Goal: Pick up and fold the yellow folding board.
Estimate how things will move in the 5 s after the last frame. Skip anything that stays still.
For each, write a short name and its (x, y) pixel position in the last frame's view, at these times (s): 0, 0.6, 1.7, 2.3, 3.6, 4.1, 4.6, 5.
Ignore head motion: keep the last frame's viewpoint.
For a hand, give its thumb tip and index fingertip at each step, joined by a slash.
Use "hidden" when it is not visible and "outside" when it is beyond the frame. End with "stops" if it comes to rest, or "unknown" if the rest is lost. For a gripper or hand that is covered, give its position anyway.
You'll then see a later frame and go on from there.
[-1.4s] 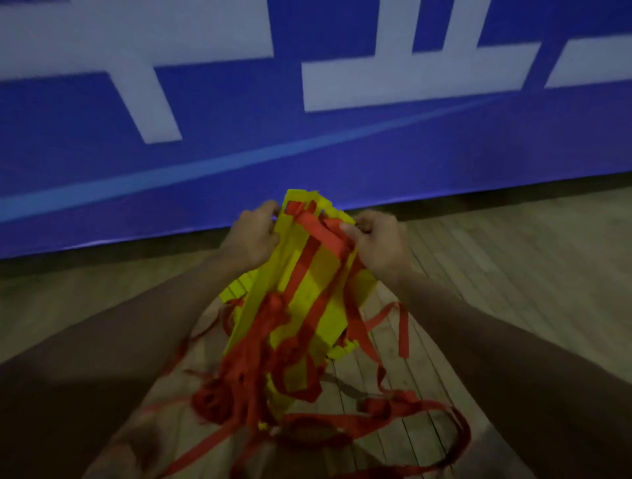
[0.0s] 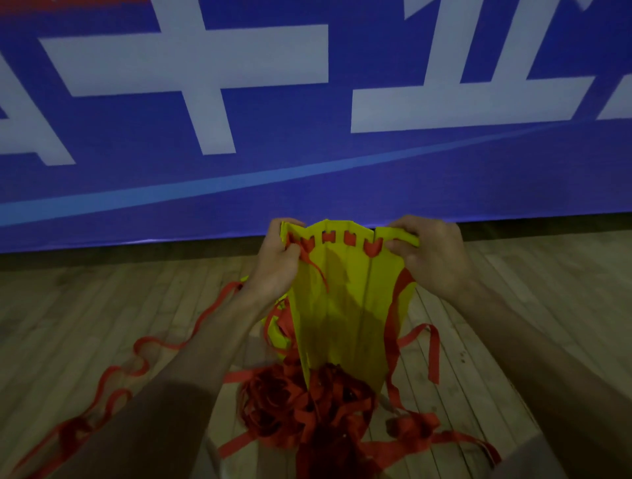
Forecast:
yellow slatted folding board: (341, 301) (344, 311) (335, 316) (330, 321) (318, 301) (391, 252) (387, 232) (255, 221)
long red strap: (321, 410) (327, 427) (324, 423) (326, 437) (299, 465) (349, 461) (468, 306) (336, 274)
left hand: (293, 248)/(302, 227) (320, 251)/(330, 240) (320, 251)/(323, 243) (351, 283)/(333, 255) (339, 202)/(318, 194) (388, 284)/(364, 262) (399, 258)/(392, 278) (268, 191)/(276, 215)
right hand: (385, 240)/(384, 231) (379, 232)/(387, 230) (348, 258)/(346, 246) (342, 269)/(335, 262) (296, 311)/(310, 290) (368, 219)/(396, 227) (445, 162)/(435, 194) (309, 287)/(320, 288)

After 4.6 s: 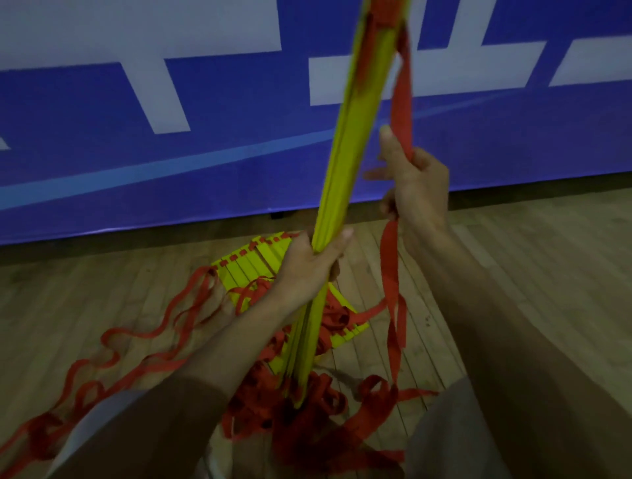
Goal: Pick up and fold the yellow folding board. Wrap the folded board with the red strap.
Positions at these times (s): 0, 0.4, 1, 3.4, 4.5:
yellow slatted folding board: (334, 202) (196, 198) (208, 192) (302, 283) (285, 262)
long red strap: (393, 267) (284, 245) (259, 297) (360, 278) (334, 293)
left hand: (346, 228)/(341, 248) (207, 165)/(218, 190) (238, 198)/(233, 195) (342, 256)/(352, 252) (288, 202)/(306, 205)
right hand: (382, 128)/(377, 162) (253, 261)/(269, 262) (200, 284)/(215, 264) (312, 225)/(317, 203) (269, 211)/(293, 235)

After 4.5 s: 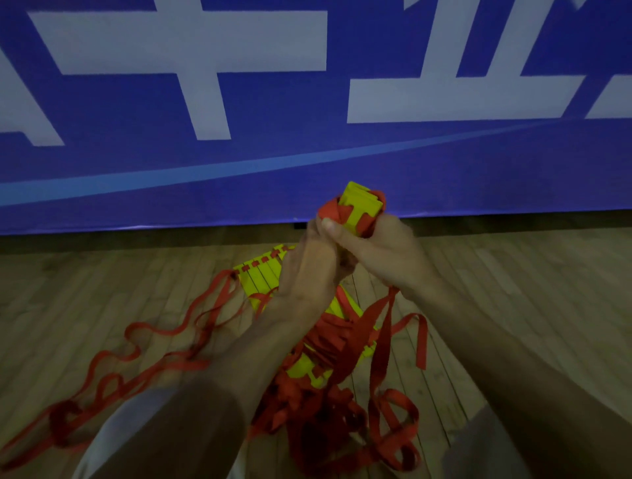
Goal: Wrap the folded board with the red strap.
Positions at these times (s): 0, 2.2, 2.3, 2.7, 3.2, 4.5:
yellow slatted folding board: (331, 272) (337, 287) (355, 286) (366, 286) (323, 272) (348, 272)
long red strap: (380, 306) (399, 302) (406, 296) (430, 274) (395, 240) (413, 207)
right hand: (323, 220)/(341, 245) (339, 205)/(373, 238) (357, 199)/(385, 234) (406, 172)/(394, 182) (370, 177)/(376, 209) (405, 155)/(411, 204)

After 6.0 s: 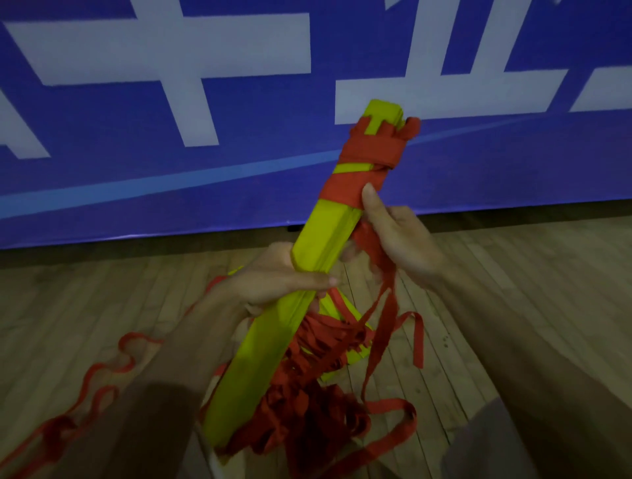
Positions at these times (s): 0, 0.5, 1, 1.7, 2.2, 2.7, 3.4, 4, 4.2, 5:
yellow slatted folding board: (306, 269) (287, 272) (322, 274) (318, 278) (337, 275) (333, 264) (299, 272) (346, 247) (338, 259) (310, 268)
long red strap: (367, 222) (359, 246) (378, 213) (370, 244) (393, 227) (399, 215) (374, 248) (396, 210) (395, 207) (373, 234)
left hand: (334, 283)/(328, 279) (307, 281)/(297, 252) (347, 285)/(347, 257) (342, 288)/(319, 259) (372, 276)/(353, 245) (367, 284)/(353, 267) (336, 267)/(317, 242) (358, 291)/(347, 266) (353, 297)/(362, 286) (336, 266)/(318, 245)
right hand: (357, 182)/(350, 244) (330, 205)/(329, 239) (369, 181)/(366, 231) (345, 220)/(342, 256) (372, 193)/(363, 230) (381, 190)/(373, 241) (346, 218)/(343, 254) (381, 189)/(388, 228) (384, 182)/(382, 226) (350, 216)/(344, 248)

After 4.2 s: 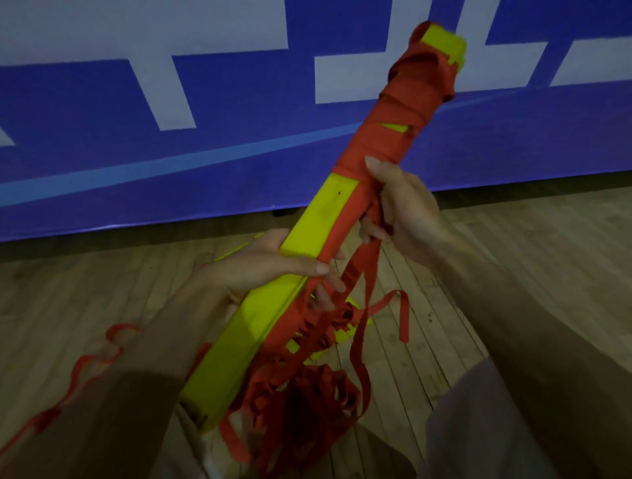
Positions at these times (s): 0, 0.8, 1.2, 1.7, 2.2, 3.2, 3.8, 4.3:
yellow slatted folding board: (316, 237) (291, 249) (322, 242) (326, 229) (305, 246) (336, 211) (324, 226) (307, 212)
long red strap: (370, 183) (352, 212) (371, 191) (374, 179) (354, 192) (367, 166) (354, 191) (337, 175)
left hand: (332, 274)/(340, 263) (317, 245)/(299, 226) (329, 266)/(319, 225) (344, 275)/(337, 262) (329, 245)/(307, 239) (338, 262)/(333, 261) (320, 257)/(313, 233) (319, 255)/(305, 250)
right hand: (359, 158)/(358, 203) (328, 194)/(324, 227) (327, 187)/(336, 225) (352, 164)/(351, 204) (343, 184)/(338, 231) (348, 170)/(350, 216) (320, 193)/(323, 221) (323, 184)/(317, 208)

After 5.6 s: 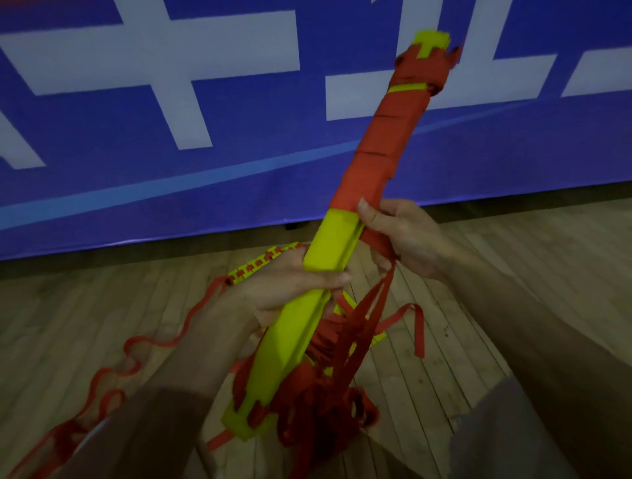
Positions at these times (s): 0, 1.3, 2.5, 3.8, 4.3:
yellow slatted folding board: (338, 227) (342, 232) (324, 229) (274, 274) (275, 261)
long red strap: (365, 188) (367, 183) (356, 177) (270, 255) (257, 239)
left hand: (353, 282)/(350, 276) (358, 257)/(356, 277) (335, 259)/(338, 267) (285, 212)/(288, 202) (258, 204)/(253, 216)
right hand: (352, 202)/(347, 231) (355, 195)/(360, 234) (346, 199)/(343, 235) (276, 309)/(307, 314) (271, 312)/(314, 304)

